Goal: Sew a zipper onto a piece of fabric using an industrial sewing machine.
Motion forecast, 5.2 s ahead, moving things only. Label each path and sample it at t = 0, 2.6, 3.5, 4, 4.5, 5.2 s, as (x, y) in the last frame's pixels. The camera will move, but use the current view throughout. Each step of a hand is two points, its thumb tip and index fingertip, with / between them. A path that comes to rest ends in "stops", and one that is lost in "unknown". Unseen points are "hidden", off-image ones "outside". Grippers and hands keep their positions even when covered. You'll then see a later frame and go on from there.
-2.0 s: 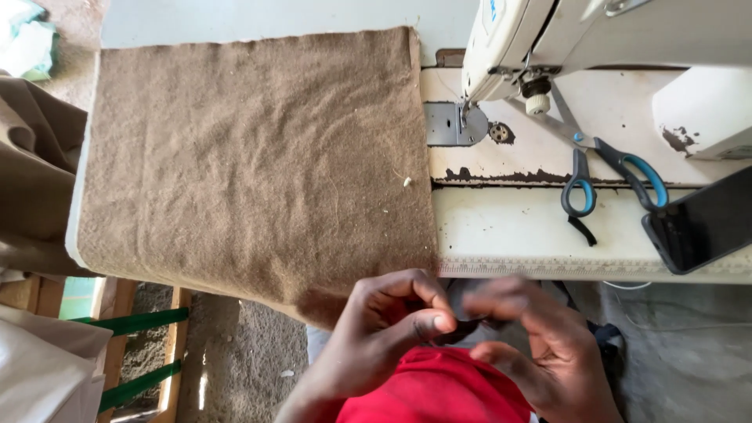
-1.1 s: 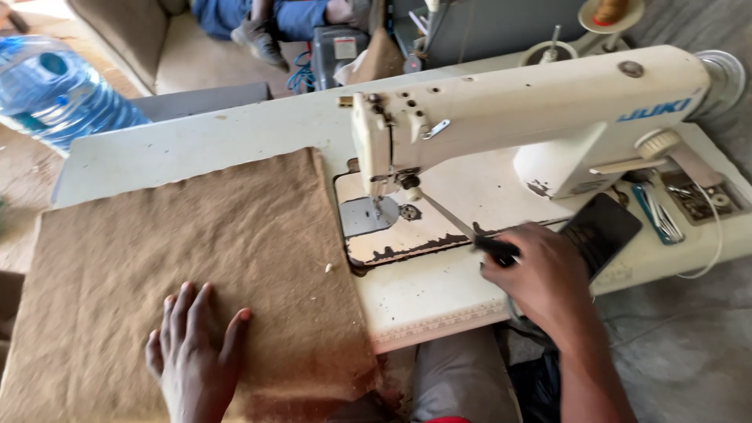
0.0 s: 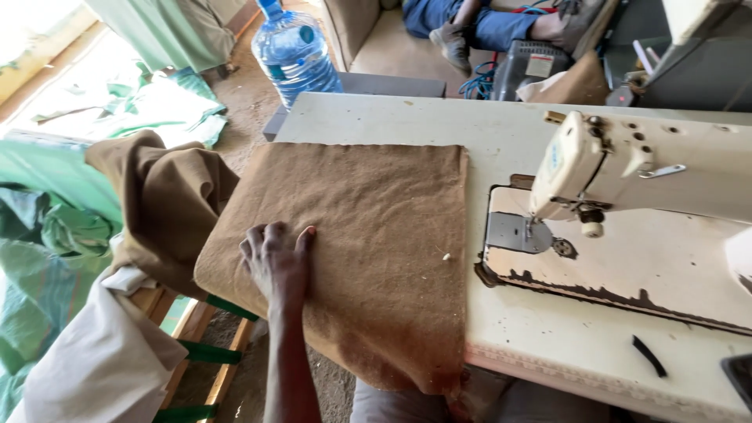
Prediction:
brown fabric with cream reverse side: (347, 253) (479, 327) (513, 320) (503, 322) (462, 311) (467, 310)
black zipper: hidden outside hidden hidden hidden (584, 411)
black smartphone: (740, 378) (740, 378) outside outside outside outside
small black strip offcut: (650, 355) (650, 355) outside hidden hidden hidden
left hand: (318, 230)/(287, 228) (458, 287)/(454, 289) (474, 299)/(479, 276) (475, 298)/(484, 277) (509, 320)/(507, 325) (521, 340)/(529, 353)

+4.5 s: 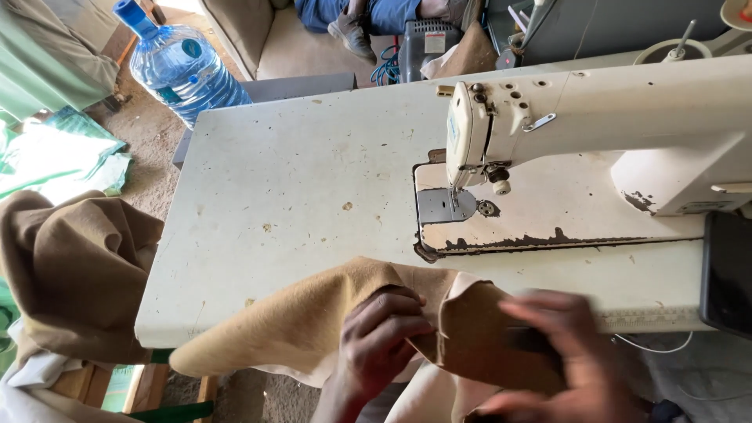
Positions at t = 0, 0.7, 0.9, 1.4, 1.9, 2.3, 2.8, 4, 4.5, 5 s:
brown fabric with cream reverse side: (376, 329) (363, 346) (358, 350) (395, 355) outside outside outside (414, 420) (391, 395) (517, 323)
black zipper: hidden (501, 400) (489, 391) (524, 353) (547, 326) (457, 312) (454, 383) (439, 377) (340, 330) hidden
left hand: (428, 321)/(428, 326) (433, 345)/(445, 355) (414, 348)/(435, 344) (231, 337)/(244, 321) outside outside (445, 399)/(454, 400) (432, 360)/(428, 373) (339, 326)/(329, 335) (455, 247)/(457, 242)
right hand: (502, 391)/(523, 315) (450, 389)/(485, 387) (471, 371)/(471, 353) (674, 354)/(663, 325) (555, 266)/(538, 267) (461, 299)/(458, 290) (474, 378)/(465, 370) (456, 372)/(449, 363) unknown

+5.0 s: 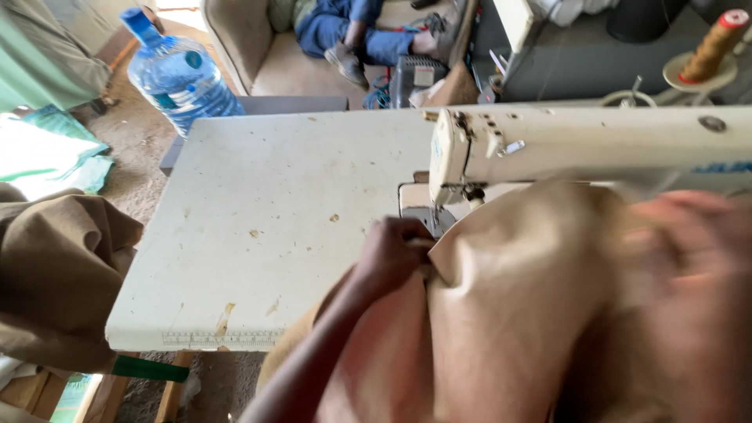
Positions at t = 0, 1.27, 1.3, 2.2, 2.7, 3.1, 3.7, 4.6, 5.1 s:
brown fabric with cream reverse side: (482, 317) (472, 324) (472, 325) (472, 328) (470, 325) (462, 322) (427, 320) (423, 323) (416, 315)
left hand: (429, 249)/(431, 245) (435, 248)/(437, 245) (435, 248)/(436, 245) (434, 245)/(433, 243) (436, 246)/(426, 245) (360, 288)/(352, 292) (298, 258)/(323, 226) (418, 266)/(429, 245) (412, 266)/(423, 247)
right hand: (633, 230)/(636, 215) (454, 260)/(437, 251) (455, 260)/(437, 251) (463, 267)/(438, 249) (459, 269)/(432, 255) (458, 265)/(434, 252) (455, 266)/(434, 261) (458, 262)/(426, 243) (443, 178)/(423, 196)

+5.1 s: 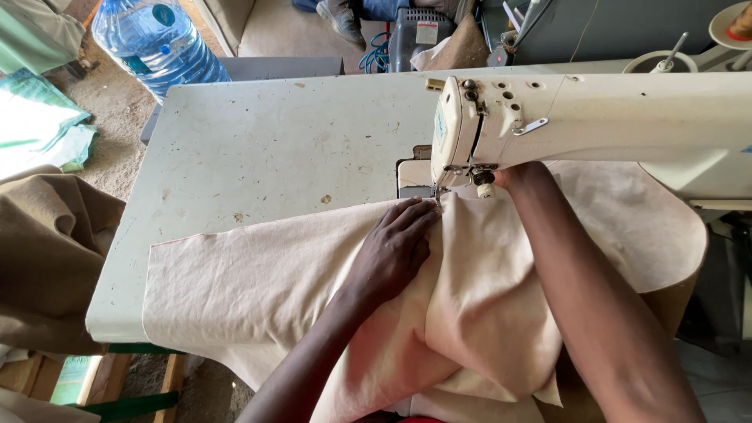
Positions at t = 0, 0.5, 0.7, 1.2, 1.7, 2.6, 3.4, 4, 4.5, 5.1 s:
left hand: (424, 237)/(437, 216) (425, 247)/(448, 216) (425, 246)/(447, 216) (420, 239)/(445, 217) (421, 240)/(444, 218) (424, 238)/(445, 219) (425, 235)/(445, 217) (422, 235)/(445, 216) (426, 233)/(440, 222) (447, 354)/(452, 329)
right hand: (460, 139)/(436, 159) (421, 92)/(397, 95) (412, 108)/(388, 98) (485, 191)/(490, 197) (469, 233)/(438, 207) (470, 232)/(441, 212) (471, 231)/(442, 208) (471, 231)/(443, 206) (472, 228)/(444, 208) (456, 358)/(467, 315)

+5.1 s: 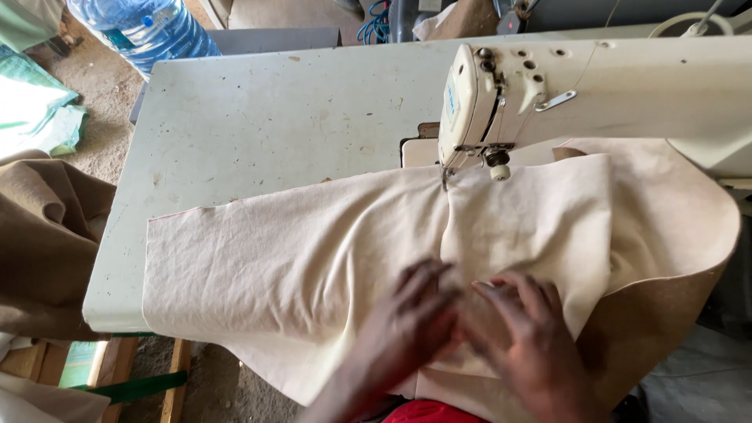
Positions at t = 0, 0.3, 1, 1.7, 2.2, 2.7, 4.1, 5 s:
brown fabric with cream reverse side: (435, 258) (409, 269) (412, 272) (401, 274) (404, 274) (405, 272) (416, 271) (420, 265)
black zipper: hidden (466, 269) (466, 269) (449, 276) (441, 280) (444, 276) (454, 286) (449, 282)
left hand: (455, 320)/(460, 294) (410, 326)/(398, 293) (477, 299)/(435, 284) (438, 308)/(416, 274) (389, 319)/(404, 274) (449, 298)/(428, 282) (443, 304)/(432, 294) (417, 301)/(427, 293)
right hand: (464, 324)/(475, 282) (553, 299)/(565, 295) (537, 302)/(517, 254) (441, 272)/(444, 270) (459, 269)/(450, 266) (445, 267)/(452, 269) (434, 325)/(447, 332) (451, 315)/(446, 294)

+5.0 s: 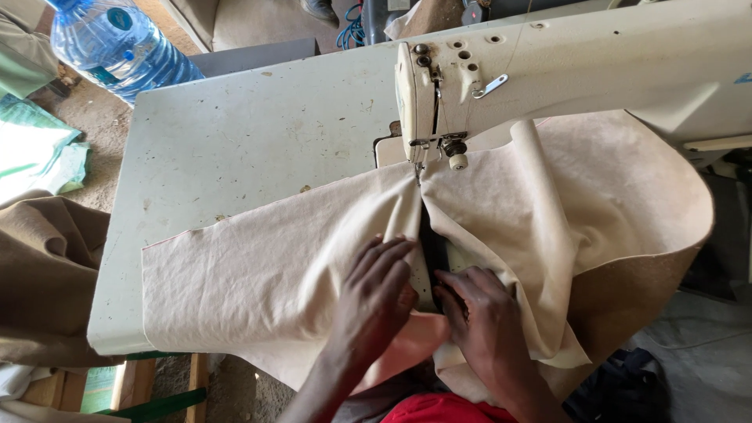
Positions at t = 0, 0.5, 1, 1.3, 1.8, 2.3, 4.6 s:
black zipper: (436, 261) (435, 273) (429, 280) (429, 279) (430, 279) (443, 273) (442, 281)
left hand: (405, 280)/(412, 272) (418, 278)/(423, 271) (418, 274)/(417, 275) (420, 278)/(421, 273) (415, 279)/(426, 268) (433, 285)/(439, 269) (419, 273)/(432, 271)
right hand: (441, 292)/(434, 273) (436, 294)/(429, 275) (430, 299)/(428, 279) (427, 298)/(424, 282) (425, 291)/(421, 275) (435, 286)/(431, 273) unknown

